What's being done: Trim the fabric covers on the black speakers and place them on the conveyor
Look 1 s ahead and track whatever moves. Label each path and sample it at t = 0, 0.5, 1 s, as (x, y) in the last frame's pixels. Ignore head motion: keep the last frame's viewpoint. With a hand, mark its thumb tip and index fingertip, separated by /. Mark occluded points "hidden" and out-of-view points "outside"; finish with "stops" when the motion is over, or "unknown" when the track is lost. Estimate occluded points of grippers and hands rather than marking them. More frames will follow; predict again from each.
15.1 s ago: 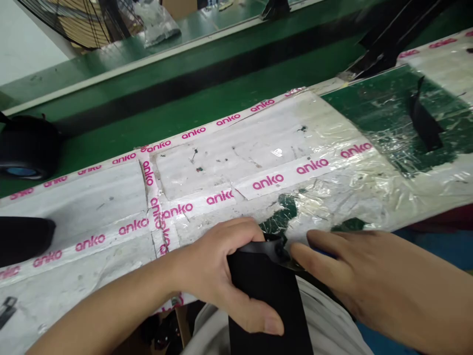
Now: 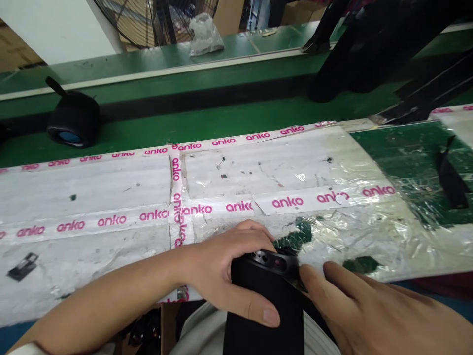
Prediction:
black fabric-covered speaker: (265, 308) (271, 318) (273, 319)
left hand: (284, 345)/(280, 275) (295, 345)/(273, 271) outside/(268, 271)

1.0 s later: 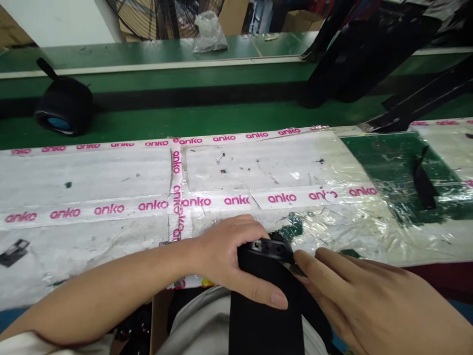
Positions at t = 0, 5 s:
black fabric-covered speaker: (266, 301) (169, 101)
left hand: (287, 333)/(263, 259) (288, 308)/(304, 223)

